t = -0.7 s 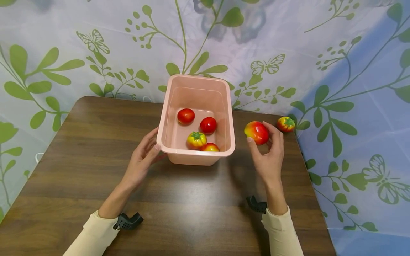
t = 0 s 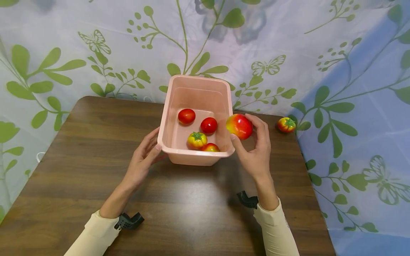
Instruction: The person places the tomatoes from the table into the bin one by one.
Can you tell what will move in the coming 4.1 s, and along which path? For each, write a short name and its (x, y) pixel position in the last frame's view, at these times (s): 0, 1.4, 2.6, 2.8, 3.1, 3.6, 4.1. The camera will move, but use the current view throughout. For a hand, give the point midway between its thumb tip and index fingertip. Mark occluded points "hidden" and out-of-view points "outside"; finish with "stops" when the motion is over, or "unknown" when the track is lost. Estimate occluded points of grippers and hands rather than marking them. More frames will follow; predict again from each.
red and yellow tomato: (239, 127) (179, 138) stops
right hand: (242, 126) (247, 125) (278, 121) (283, 121) (289, 119) stops

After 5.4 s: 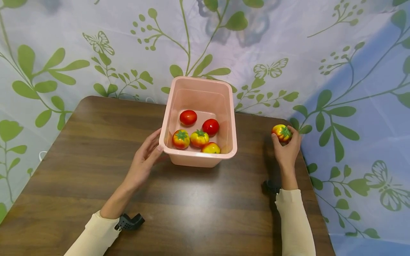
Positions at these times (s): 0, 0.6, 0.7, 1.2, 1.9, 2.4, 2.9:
yellow and red tomato with green stem: (281, 133) (279, 137) (278, 137) (278, 136) (262, 127) (234, 123) (196, 126)
right hand: (285, 130) (282, 133) (282, 134) (282, 134) (266, 126) (237, 123) (229, 124)

